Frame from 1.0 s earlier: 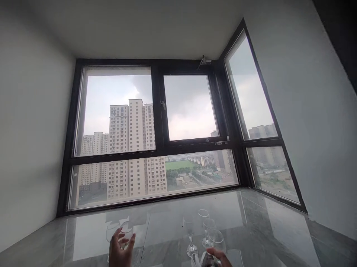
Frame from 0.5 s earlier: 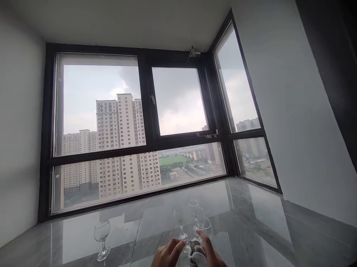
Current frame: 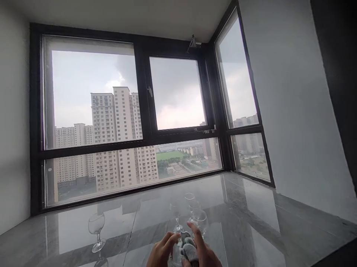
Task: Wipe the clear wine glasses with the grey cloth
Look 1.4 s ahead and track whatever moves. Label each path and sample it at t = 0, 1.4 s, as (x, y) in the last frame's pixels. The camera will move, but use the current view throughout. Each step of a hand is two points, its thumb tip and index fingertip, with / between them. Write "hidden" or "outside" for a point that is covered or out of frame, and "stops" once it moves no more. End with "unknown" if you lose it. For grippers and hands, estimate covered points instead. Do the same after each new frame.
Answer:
left hand: (183, 261)/(181, 237) outside/(184, 237)
right hand: (189, 253)/(188, 221) (197, 250)/(195, 220)

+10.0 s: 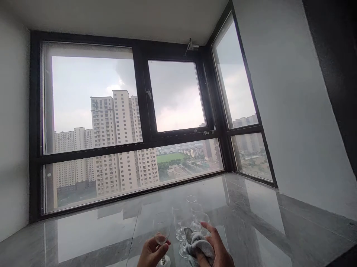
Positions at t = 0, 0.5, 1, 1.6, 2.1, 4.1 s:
grey cloth: hidden (223, 238) (234, 242) stops
clear wine glass: hidden (168, 248) (171, 249) (171, 251) (171, 251) (113, 229)

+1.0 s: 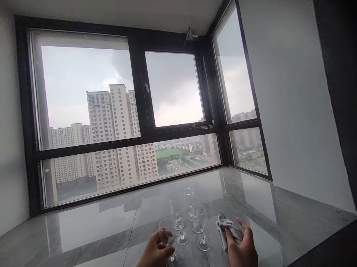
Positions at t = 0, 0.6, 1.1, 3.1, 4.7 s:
clear wine glass: (168, 238) (168, 240) (168, 240) (113, 221) (113, 221)
left hand: (174, 248)/(171, 237) (175, 248)/(169, 237) (176, 247)/(170, 241) (159, 229)/(159, 224) (185, 240)/(184, 231)

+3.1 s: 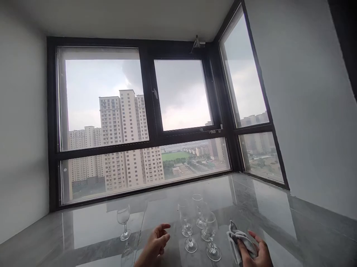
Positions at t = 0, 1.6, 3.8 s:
clear wine glass: (189, 227) (187, 227) (126, 248)
left hand: (168, 233)/(167, 228) (194, 248)/(192, 238) (155, 248)/(153, 254)

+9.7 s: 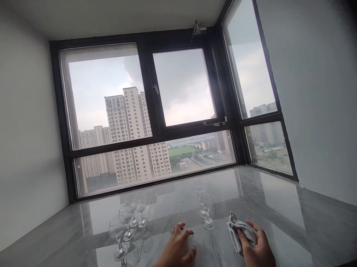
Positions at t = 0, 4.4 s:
clear wine glass: (201, 199) (196, 215)
left hand: (192, 253)/(193, 235) (195, 230)/(191, 220)

